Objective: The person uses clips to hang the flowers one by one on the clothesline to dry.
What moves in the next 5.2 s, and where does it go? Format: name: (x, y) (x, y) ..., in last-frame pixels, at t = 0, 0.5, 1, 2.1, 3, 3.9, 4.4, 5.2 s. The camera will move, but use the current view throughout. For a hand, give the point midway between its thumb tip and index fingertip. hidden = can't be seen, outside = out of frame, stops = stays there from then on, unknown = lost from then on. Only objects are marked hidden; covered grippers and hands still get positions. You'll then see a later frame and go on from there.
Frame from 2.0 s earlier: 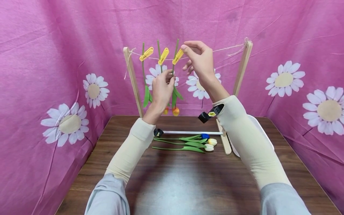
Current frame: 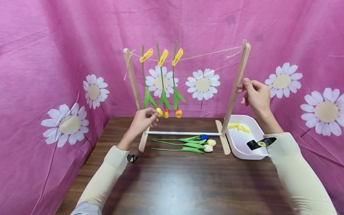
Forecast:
blue tulip: (187, 139) (187, 139) (187, 139) (187, 139) (187, 139) (187, 133) (183, 128) (186, 119)
yellow clip: (233, 126) (233, 126) (233, 126) hidden hidden (239, 113) (242, 109) (243, 98)
left hand: (161, 115) (158, 124) (160, 133) (162, 141) (162, 139) (168, 127) (172, 118) (185, 108)
right hand: (247, 81) (249, 94) (242, 112) unknown

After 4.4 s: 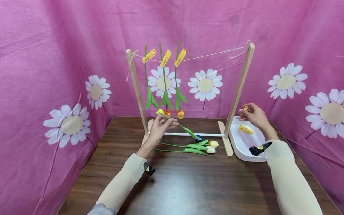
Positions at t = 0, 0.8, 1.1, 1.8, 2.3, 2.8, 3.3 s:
blue tulip: (185, 129) (188, 120) (191, 117) (194, 104) (193, 92) (192, 88) (194, 86)
yellow clip: (245, 110) (247, 99) (248, 93) (236, 84) (217, 82) (208, 76) (202, 56)
left hand: (174, 119) (187, 109) (192, 103) (197, 87) (197, 75) (198, 69) (200, 68)
right hand: (246, 108) (250, 97) (252, 90) (240, 80) (220, 80) (212, 70) (209, 45)

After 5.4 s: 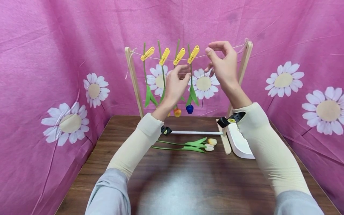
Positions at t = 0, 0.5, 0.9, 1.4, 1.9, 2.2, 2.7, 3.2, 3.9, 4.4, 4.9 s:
yellow clip: hidden (243, 126) (243, 126) (243, 126) (243, 126) (243, 126) (243, 126) (237, 126) (236, 127) (236, 122) (242, 116)

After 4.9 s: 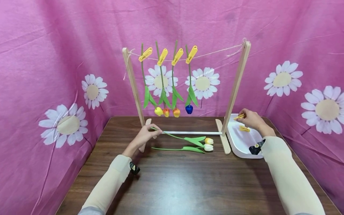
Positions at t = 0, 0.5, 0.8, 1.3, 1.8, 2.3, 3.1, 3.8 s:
pale yellow-orange tulip: (188, 139) (184, 136) (182, 134) (180, 131) (181, 124) (188, 115) (202, 89) hidden
yellow clip: (240, 116) (238, 114) (239, 111) (240, 102) (245, 88) (233, 80) (216, 60) hidden
left hand: (164, 132) (164, 123) (171, 122) (176, 120) (182, 112) (194, 99) (209, 73) unknown
right hand: (243, 119) (243, 114) (244, 109) (248, 99) (253, 83) (242, 76) (226, 52) unknown

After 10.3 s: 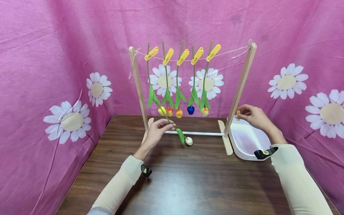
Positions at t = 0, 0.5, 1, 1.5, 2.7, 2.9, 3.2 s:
white tulip: (177, 130) (183, 124) (195, 117) (206, 103) (221, 84) (221, 84) hidden
yellow clip: (239, 113) (243, 102) (246, 92) (238, 87) (234, 60) (235, 53) hidden
left hand: (176, 125) (184, 117) (198, 107) (212, 94) (228, 73) (228, 72) unknown
right hand: (242, 114) (247, 102) (251, 89) (245, 83) (244, 47) (246, 40) unknown

